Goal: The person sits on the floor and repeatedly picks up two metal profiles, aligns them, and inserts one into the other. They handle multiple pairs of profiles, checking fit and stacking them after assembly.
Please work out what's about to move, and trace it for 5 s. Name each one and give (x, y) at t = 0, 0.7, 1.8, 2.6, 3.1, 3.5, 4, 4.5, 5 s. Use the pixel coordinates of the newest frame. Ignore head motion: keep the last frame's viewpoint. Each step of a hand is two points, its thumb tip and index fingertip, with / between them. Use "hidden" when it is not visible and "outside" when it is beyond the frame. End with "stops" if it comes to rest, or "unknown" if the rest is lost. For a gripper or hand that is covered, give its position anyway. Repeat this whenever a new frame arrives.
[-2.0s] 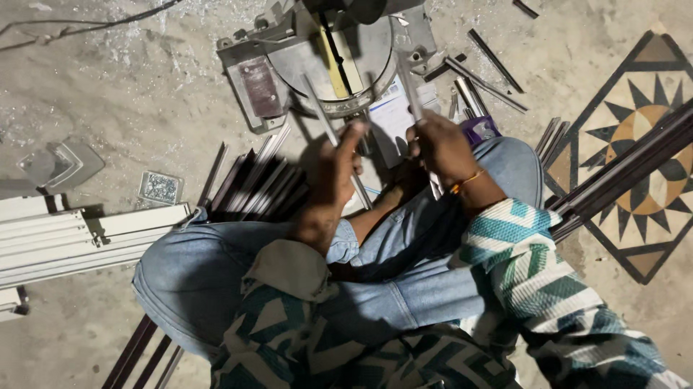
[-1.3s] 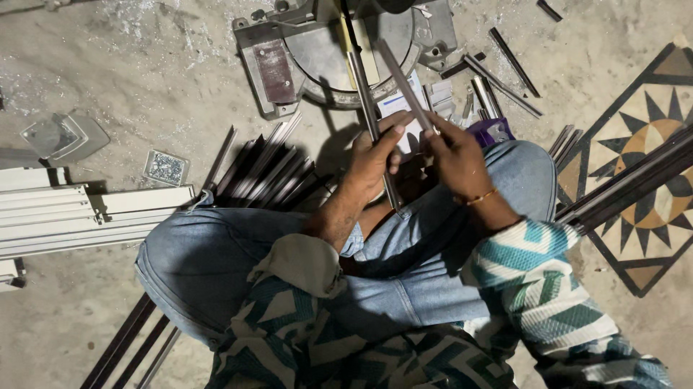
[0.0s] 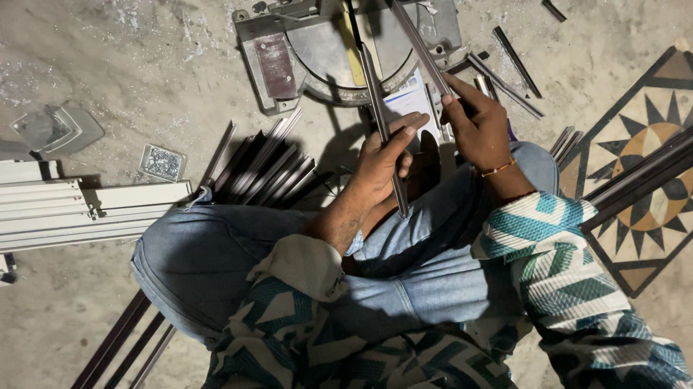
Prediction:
short mitred dark metal profile: (422, 54) (454, 55) (423, 87) (421, 84) (421, 83) (421, 81) (595, 144) (570, 152) (570, 152)
short mitred dark metal profile: (383, 131) (383, 133) (380, 112) (380, 110) (380, 110) (381, 108) (383, 129) (401, 131) (411, 115)
left hand: (410, 130)/(419, 117) (411, 131)/(416, 123) (413, 125)/(416, 108) (414, 124)/(416, 107) (413, 123)/(416, 106) (413, 123)/(416, 105) (388, 121)/(396, 119) (407, 128)/(412, 125) (411, 123)/(419, 119)
right hand: (443, 98)/(443, 75) (463, 104)/(462, 85) (424, 142)/(425, 114) (425, 140)/(426, 111) (425, 140)/(427, 112) (426, 140)/(425, 113) (589, 171)/(593, 157) (500, 182)/(508, 162) (414, 155)/(422, 117)

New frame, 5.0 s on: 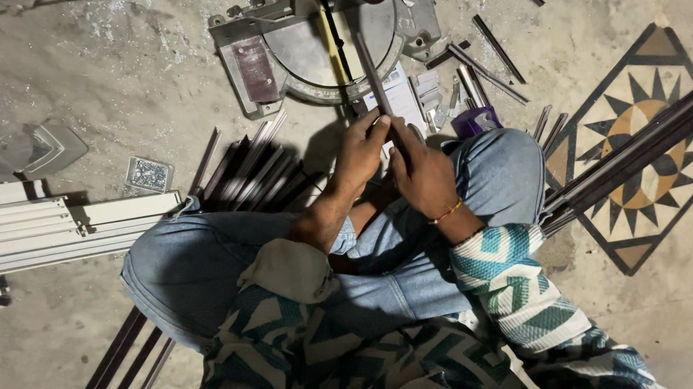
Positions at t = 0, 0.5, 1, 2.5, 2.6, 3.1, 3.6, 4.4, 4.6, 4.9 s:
short mitred dark metal profile: (387, 110) (383, 74) (384, 70) (361, 64) (361, 66) (350, 109) (358, 117) (383, 125) (373, 123) (396, 85)
left hand: (387, 118)/(397, 114) (395, 117)/(403, 102) (397, 116)/(404, 99) (359, 113)/(368, 91) (359, 112)/(367, 89) (349, 98)/(353, 91) (344, 104)/(347, 96) (393, 122)/(404, 124) (382, 121)/(390, 127) (411, 138)/(406, 109)
right hand: (393, 150)/(397, 112) (395, 125)/(398, 85) (397, 123)/(400, 84) (360, 120)/(371, 85) (360, 117)/(371, 82) (370, 173)/(365, 134) (368, 187)/(371, 155) (399, 144)/(397, 119) (392, 152)/(387, 125) (409, 119)/(408, 95)

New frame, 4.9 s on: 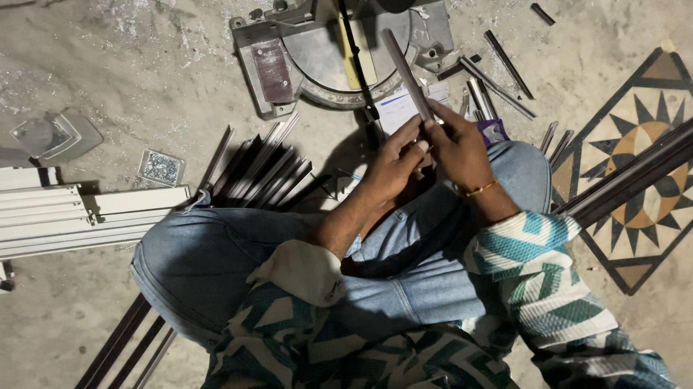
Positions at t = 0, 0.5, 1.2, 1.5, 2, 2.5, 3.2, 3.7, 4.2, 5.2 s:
short mitred dark metal profile: (415, 92) (409, 70) (412, 60) (415, 57) (447, 50) (420, 89) (415, 87) (414, 86) (612, 81) (554, 158)
left hand: (426, 143)/(423, 115) (427, 142)/(418, 103) (430, 147)/(425, 106) (432, 146)/(427, 104) (431, 151)/(429, 113) (426, 140)/(413, 108) (423, 133)/(410, 100) (420, 132)/(409, 99) (301, 124)/(300, 120) (230, 141)/(222, 137)
right hand: (426, 125)/(426, 101) (425, 108)/(426, 86) (432, 102)/(435, 80) (435, 95)/(437, 74) (452, 80)/(454, 57) (425, 140)/(426, 118) (421, 134)/(422, 112) (418, 129)/(422, 105) (589, 121)/(588, 108) (549, 186)/(571, 170)

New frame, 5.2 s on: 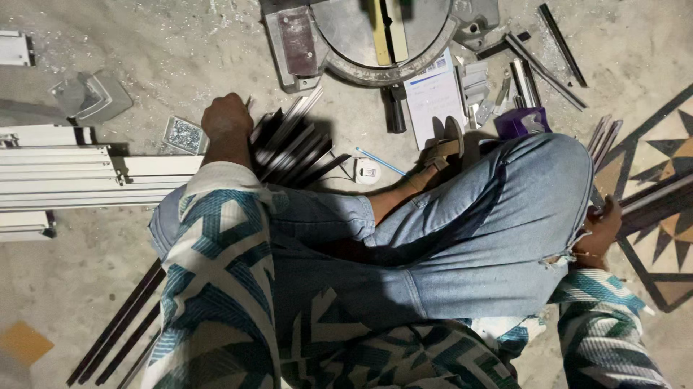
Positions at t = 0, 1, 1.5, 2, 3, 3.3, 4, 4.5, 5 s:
short mitred dark metal profile: hidden hidden hidden (319, 142) (357, 133) (386, 169) (413, 156) (398, 133) (427, 108)
short mitred dark metal profile: hidden hidden hidden hidden (347, 135) (376, 168) (380, 167) (374, 151) (390, 153)
left hand: (245, 113)/(238, 108) (343, 135)/(340, 128) (353, 125)/(345, 110) (368, 140)/(338, 121) (387, 109)/(372, 112) (393, 122)/(387, 125) (403, 130)/(406, 128) (398, 117)/(397, 113) (421, 129)/(417, 109)
right hand: (586, 187)/(616, 172) (609, 172)/(639, 153) (612, 165)/(642, 145) (611, 176)/(648, 159) (492, 193)/(504, 165) (396, 210)/(404, 181) (430, 172)/(415, 158) (406, 180)/(415, 145) (437, 146)/(440, 121)

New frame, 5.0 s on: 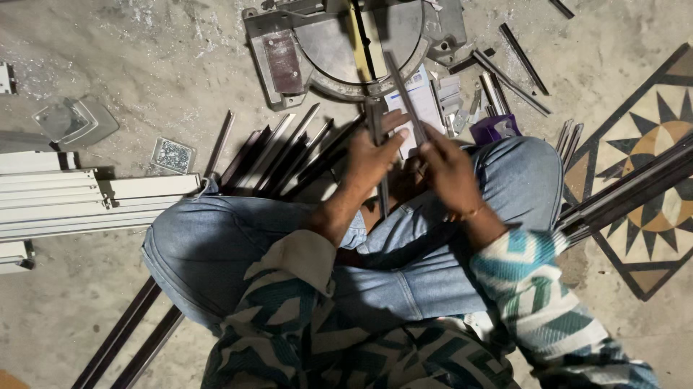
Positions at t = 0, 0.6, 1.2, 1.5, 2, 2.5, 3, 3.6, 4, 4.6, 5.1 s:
short mitred dark metal profile: (412, 115) (417, 54) (421, 50) (422, 49) (429, 45) (452, 47) (430, 78) (428, 74) (427, 72) (427, 72) (399, 137)
short mitred dark metal profile: (380, 158) (396, 159) (400, 166) (405, 169) (411, 166) (409, 166) (397, 161) (397, 159) (396, 159) (396, 157) (377, 161)
left hand: (408, 134)/(402, 116) (424, 147)/(432, 117) (429, 155)/(439, 124) (434, 164)/(445, 135) (435, 168)/(447, 140) (436, 163)/(447, 135) (425, 149)/(425, 117) (426, 144)/(428, 112) (425, 143)/(427, 112) (425, 142)/(426, 110) (397, 130)/(396, 127)
right hand: (423, 149)/(423, 126) (435, 100)/(434, 81) (441, 94)/(443, 75) (440, 92)/(442, 73) (446, 84)/(448, 64) (460, 83)/(462, 62) (435, 128)/(433, 108) (432, 123)/(430, 101) (433, 122)/(430, 100) (433, 122)/(431, 102) (423, 167)/(423, 135)

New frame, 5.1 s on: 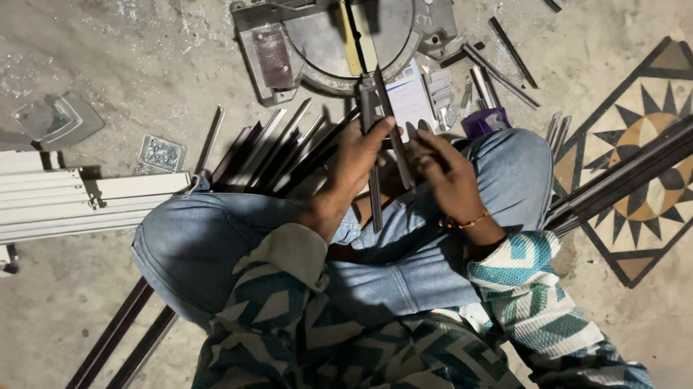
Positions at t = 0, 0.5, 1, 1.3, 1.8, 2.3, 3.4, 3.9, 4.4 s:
short mitred dark metal profile: (393, 130) (428, 152) (383, 116) (407, 83) (405, 53) (403, 50) (384, 43) (374, 41) (371, 64)
short mitred dark metal profile: (371, 155) (380, 186) (366, 160) (377, 153) (378, 149) (376, 149) (350, 138) (338, 129) (343, 137)
left hand: (390, 122)/(390, 120) (418, 155)/(412, 163) (391, 123)/(386, 133) (400, 119)/(399, 104) (400, 119)/(405, 97) (398, 116)/(404, 97) (367, 103)/(376, 94) (354, 95)/(363, 81) (348, 95)/(364, 88)
right hand: (418, 158)/(417, 127) (445, 131)/(424, 130) (397, 160)/(402, 128) (412, 123)/(416, 87) (413, 102)/(418, 62) (409, 100)/(418, 63) (387, 100)/(397, 67) (372, 83)/(385, 46) (376, 119)/(383, 85)

